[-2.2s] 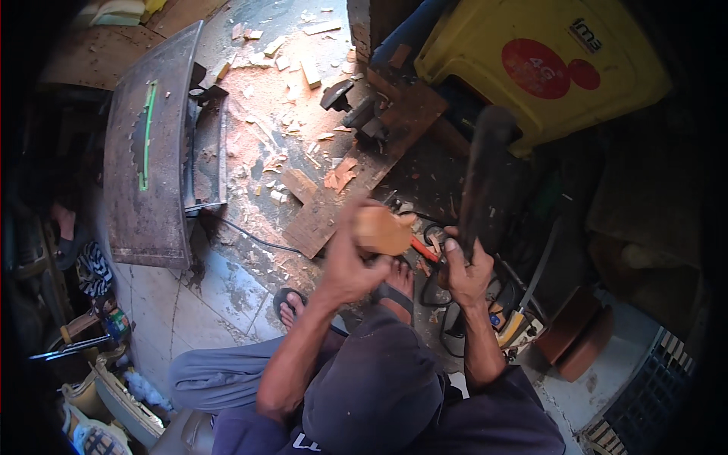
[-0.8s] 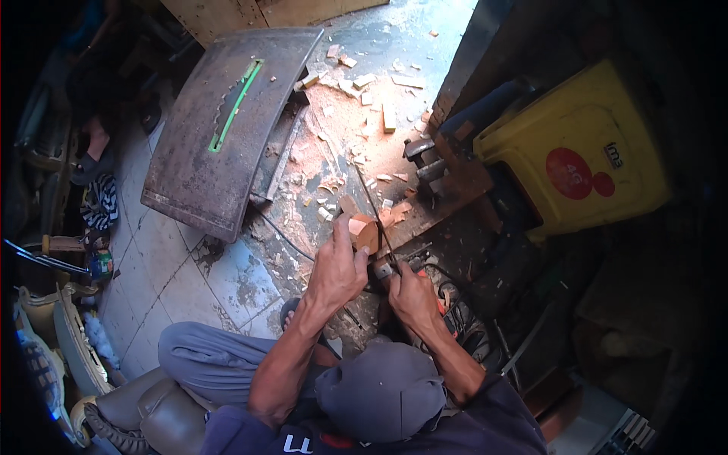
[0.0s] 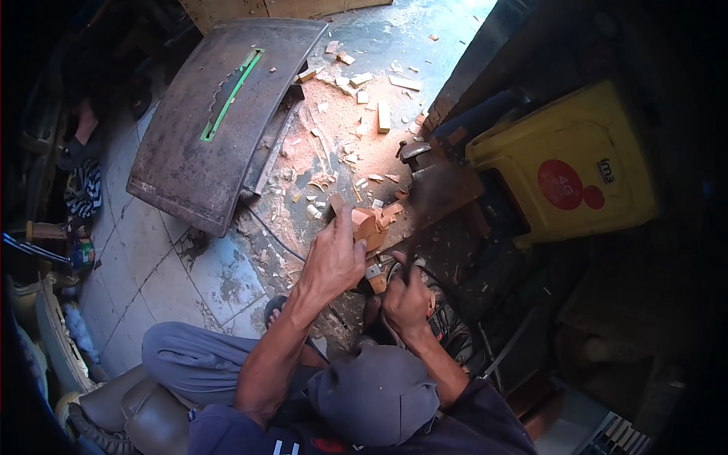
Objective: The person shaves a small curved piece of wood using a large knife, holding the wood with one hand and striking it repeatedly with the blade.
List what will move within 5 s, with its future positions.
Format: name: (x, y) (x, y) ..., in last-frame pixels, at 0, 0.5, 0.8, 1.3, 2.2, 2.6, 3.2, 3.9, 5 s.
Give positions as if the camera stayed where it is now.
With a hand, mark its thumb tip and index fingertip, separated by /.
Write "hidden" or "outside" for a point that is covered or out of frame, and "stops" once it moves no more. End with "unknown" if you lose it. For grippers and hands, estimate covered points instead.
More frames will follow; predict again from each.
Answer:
curved wooden piece: (366, 226) (357, 230) (354, 238) (359, 240) (359, 241) (376, 233) (363, 228) (369, 227) (368, 238)
large machete knife: (419, 222) (398, 217) (391, 221) (551, 332) (469, 227) (449, 240) (498, 223) (439, 202) (392, 228)
left hand: (358, 241)/(346, 200) (351, 226)/(339, 187) (348, 255)/(341, 219) (337, 261)/(340, 230) (342, 259)/(343, 235) (355, 254)/(356, 231) (351, 249)/(352, 224) (351, 249)/(354, 223) (345, 256)/(354, 231)
right hand: (389, 272)/(392, 254) (399, 270)/(399, 252) (402, 279)/(398, 261) (411, 291)/(405, 284) (413, 296)/(407, 280) (404, 281)/(404, 270) (433, 294)/(417, 288) (424, 281)/(414, 268) (402, 282)/(393, 286)

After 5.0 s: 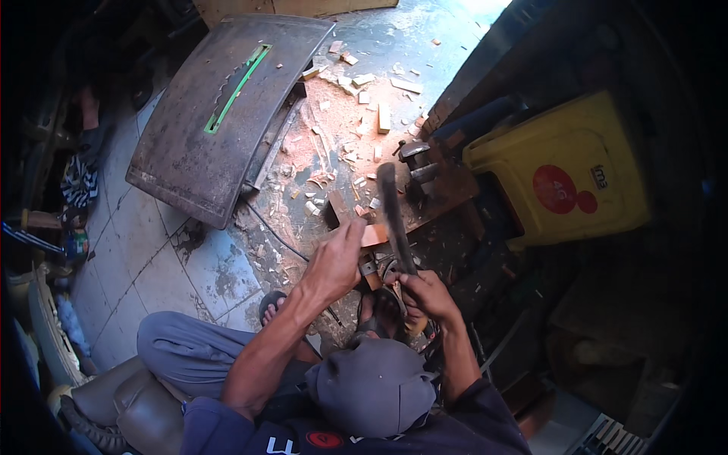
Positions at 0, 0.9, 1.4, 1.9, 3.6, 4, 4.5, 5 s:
curved wooden piece: (374, 235) (367, 225) (381, 228) (386, 231) (367, 233) (366, 248) (351, 245) (367, 239)
large machete knife: (397, 227) (435, 208) (401, 211) (404, 213) (378, 224) (433, 223) (440, 202) (453, 250)
left hand: (351, 252)/(361, 228) (358, 236)/(359, 212) (362, 244)/(367, 212) (368, 246)/(369, 212) (366, 246)/(361, 226) (354, 230)/(354, 214) (339, 233)/(355, 242) (349, 228)/(364, 233)
right hand: (405, 281)/(395, 284) (409, 270)/(402, 257) (407, 277)/(407, 269) (407, 276)/(408, 263) (378, 277)/(372, 273) (396, 275)/(407, 257) (409, 289)/(403, 269) (405, 292)/(403, 289)

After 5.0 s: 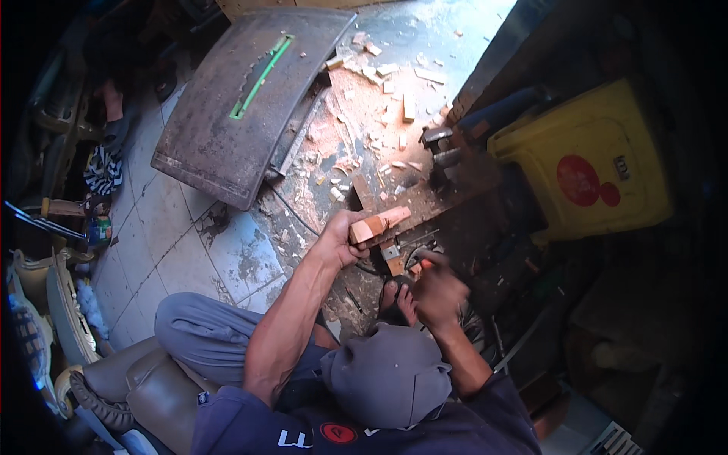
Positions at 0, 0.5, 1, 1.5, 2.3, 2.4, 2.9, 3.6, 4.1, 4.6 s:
curved wooden piece: (377, 225) (362, 226) (376, 224) (367, 225) (375, 227) (372, 221) (372, 226) (379, 222) (379, 226) (384, 248)
large machete knife: (461, 233) (398, 195) (417, 220) (515, 202) (383, 211) (476, 194) (381, 206) (471, 228) (439, 207) (398, 195)
left hand: (359, 215)/(373, 219) (355, 207)/(370, 211) (351, 216)/(369, 219) (358, 214)/(379, 213) (361, 215)/(384, 215) (360, 213)/(382, 214) (360, 215)/(381, 216) (365, 214)/(384, 215) (362, 218)/(362, 212) (373, 230)/(375, 223)
right hand: (413, 276)/(411, 273) (409, 258)/(403, 255) (404, 267)/(401, 257) (423, 258)/(412, 244) (406, 266)/(402, 254) (415, 263)/(409, 248) (403, 262)/(405, 251) (409, 261)/(408, 245) (420, 261)/(417, 253) (399, 253)/(403, 238)

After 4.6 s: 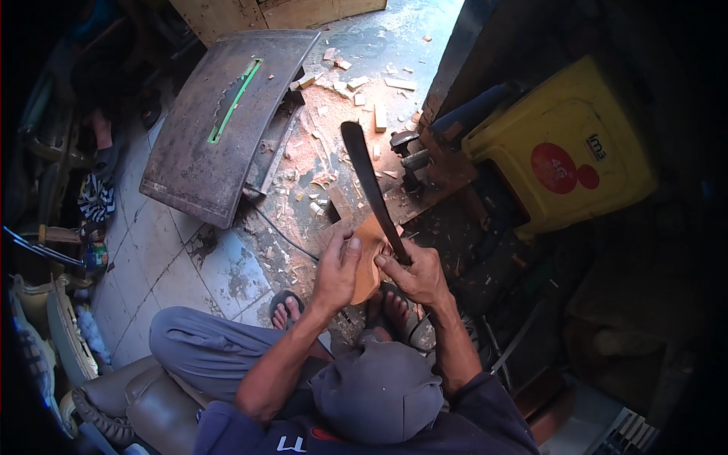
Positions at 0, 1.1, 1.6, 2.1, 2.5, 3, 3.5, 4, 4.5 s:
curved wooden piece: (366, 256) (331, 225) (363, 252) (337, 264) (353, 246) (321, 239) (337, 238) (340, 235) (345, 241)
large machete knife: (377, 202) (418, 247) (428, 253) (428, 253) (428, 253) (419, 247) (366, 233) (312, 231) (371, 206)
left hand: (353, 238)/(357, 232) (324, 229)/(310, 212) (304, 261)/(315, 242) (325, 291)/(319, 262) (322, 262)/(337, 249) (290, 238)/(310, 241) (340, 254)/(324, 235) (339, 250)/(321, 243) (330, 260)/(326, 241)
right hand: (380, 260)/(385, 244) (429, 282)/(448, 267) (318, 259)/(323, 228) (283, 274)/(297, 234) (388, 238)/(396, 222) (431, 283)/(446, 262) (385, 279)/(388, 262) (364, 279)/(366, 254) (358, 264)/(367, 239)

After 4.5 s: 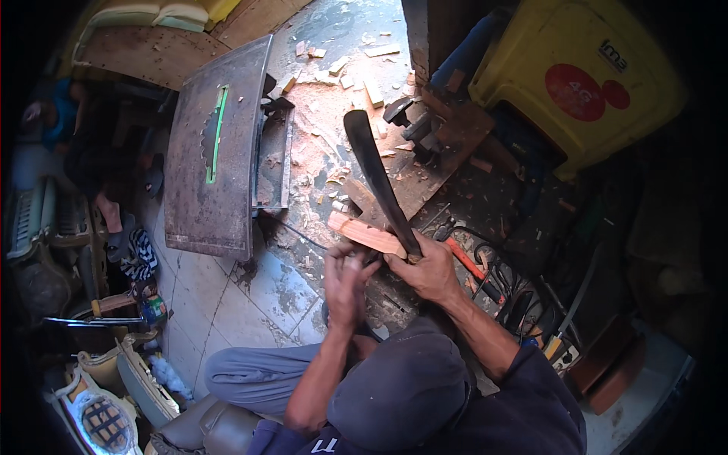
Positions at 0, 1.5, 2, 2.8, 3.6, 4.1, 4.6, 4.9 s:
curved wooden piece: (367, 237) (360, 224) (360, 225) (358, 226) (362, 224) (360, 216) (362, 225) (360, 217)
large machete knife: (383, 193) (381, 209) (377, 213) (376, 221) (376, 231) (374, 206) (395, 203) (394, 199)
left hand: (357, 261)/(351, 240) (364, 230)/(337, 217) (360, 228)/(334, 217) (356, 228)/(332, 217) (350, 229)/(333, 217) (352, 226)/(333, 215) (346, 224)/(330, 213) (345, 224)/(331, 214)
right hand: (386, 258)/(390, 228) (415, 254)/(414, 245) (414, 257)/(414, 244) (414, 257)/(414, 244) (413, 257)/(412, 238) (416, 253)/(421, 241) (427, 246)/(426, 234) (423, 250)/(424, 237)

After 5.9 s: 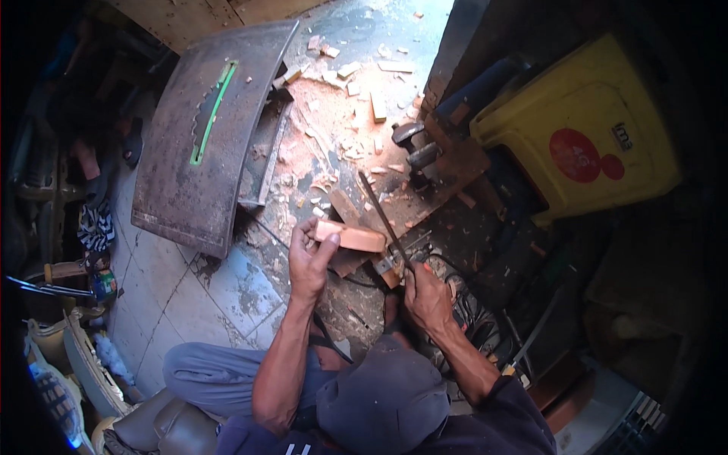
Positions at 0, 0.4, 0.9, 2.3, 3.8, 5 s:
curved wooden piece: (350, 237) (347, 229) (346, 229) (369, 230) (370, 246) (367, 248)
large machete knife: (387, 223) (392, 229) (388, 216) (404, 218) (396, 209) (386, 216)
left hand: (332, 231)/(318, 215) (325, 226)/(315, 212) (320, 229)/(313, 217) (372, 248)/(350, 237) (379, 272)/(360, 274) (373, 274)/(353, 276)

